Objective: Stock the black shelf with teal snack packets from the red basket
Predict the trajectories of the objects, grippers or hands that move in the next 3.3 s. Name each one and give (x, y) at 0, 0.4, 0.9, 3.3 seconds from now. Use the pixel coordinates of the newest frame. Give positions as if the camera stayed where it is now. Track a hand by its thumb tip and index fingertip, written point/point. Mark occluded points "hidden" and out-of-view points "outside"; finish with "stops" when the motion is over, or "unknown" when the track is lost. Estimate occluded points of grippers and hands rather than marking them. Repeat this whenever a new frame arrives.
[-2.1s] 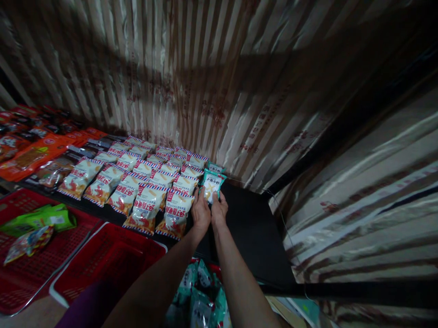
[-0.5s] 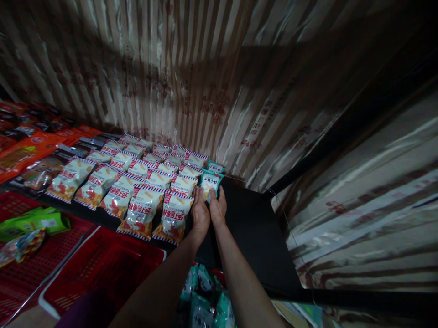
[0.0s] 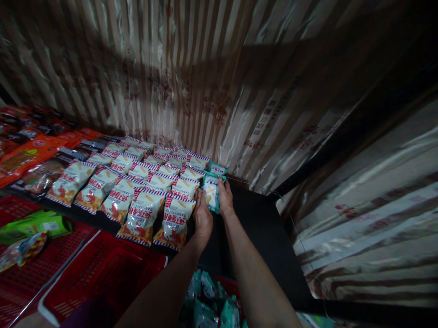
left hand: (202, 205)/(205, 192) (202, 205)/(205, 192) (204, 205)/(206, 191) outside
right hand: (220, 180)/(222, 177) (218, 180)/(218, 178) (226, 193)/(230, 188) outside

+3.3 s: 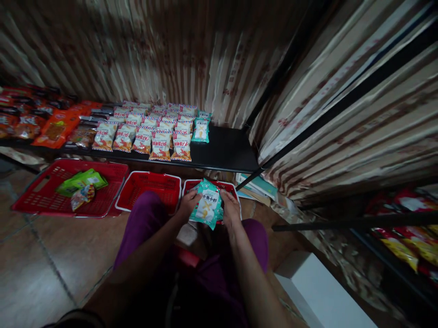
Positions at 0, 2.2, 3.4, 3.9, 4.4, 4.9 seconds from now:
teal snack packet: (207, 204) (215, 190) (219, 195) (217, 190) (208, 201) (211, 206)
left hand: (205, 193)/(204, 195) (207, 186)/(206, 188) (209, 199)/(208, 184) (214, 201)/(215, 188) (207, 194)/(208, 191) (207, 196)/(211, 195)
right hand: (220, 190)/(220, 191) (217, 208)/(219, 206) (231, 194)/(231, 192) (221, 195)/(220, 192) (224, 195)/(221, 191) (227, 193)/(226, 192)

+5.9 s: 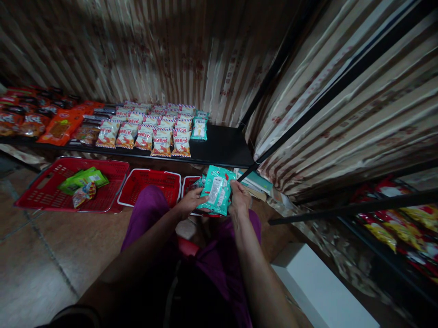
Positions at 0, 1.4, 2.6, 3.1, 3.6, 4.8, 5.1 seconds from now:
teal snack packet: (216, 190) (213, 182) (216, 180) (215, 180) (214, 173) (205, 135) (203, 133)
left hand: (212, 197)/(213, 192) (210, 190)/(207, 185) (211, 196)/(212, 185) (208, 186)/(205, 186) unknown
right hand: (231, 180)/(232, 181) (223, 187)/(226, 177) (219, 186)/(217, 182) (220, 184)/(217, 182) (219, 180)/(218, 179) (210, 138)/(209, 138) (208, 136)/(207, 137)

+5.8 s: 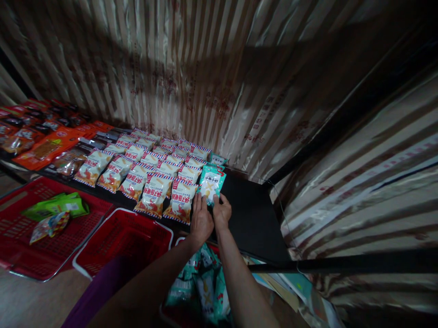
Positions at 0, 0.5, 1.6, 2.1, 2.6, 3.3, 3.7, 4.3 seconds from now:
teal snack packet: hidden hidden hidden (218, 285) (208, 306) outside outside outside
left hand: (205, 213)/(206, 196) (205, 213)/(207, 197) (211, 307)/(215, 286) (216, 295)/(213, 278) (203, 307)/(200, 278) outside/(193, 318) outside/(191, 314) outside/(195, 323)
right hand: (216, 195)/(218, 194) (214, 197)/(216, 194) (221, 304)/(224, 292) (220, 307)/(218, 292) (232, 301)/(228, 291) outside/(227, 321) outside/(225, 327) outside/(227, 316)

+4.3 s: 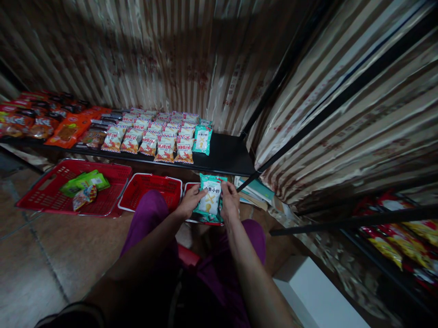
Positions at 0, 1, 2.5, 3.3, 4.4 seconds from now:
teal snack packet: (210, 198) (210, 193) (208, 186) (208, 186) (209, 202)
left hand: (209, 190)/(208, 187) (210, 193)/(209, 191) (207, 190)/(205, 185) (202, 185)/(204, 182) (207, 199)/(211, 195)
right hand: (223, 183)/(223, 182) (218, 191)/(219, 188) (213, 200)/(222, 185) (205, 203)/(210, 188) (223, 189)/(224, 192)

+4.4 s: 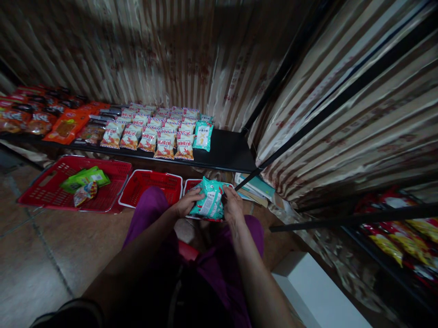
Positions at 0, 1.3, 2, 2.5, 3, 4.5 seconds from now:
teal snack packet: (209, 199) (203, 192) (207, 185) (213, 182) (210, 181) (216, 191)
left hand: (207, 196)/(211, 192) (197, 171)/(196, 179) (201, 165)/(201, 169) (208, 187)/(207, 182) (208, 188)/(203, 179) unknown
right hand: (223, 186)/(224, 189) (215, 193)/(214, 188) (217, 200)/(221, 200) (220, 198)/(224, 199) (218, 196)/(220, 184) (219, 193)/(217, 191)

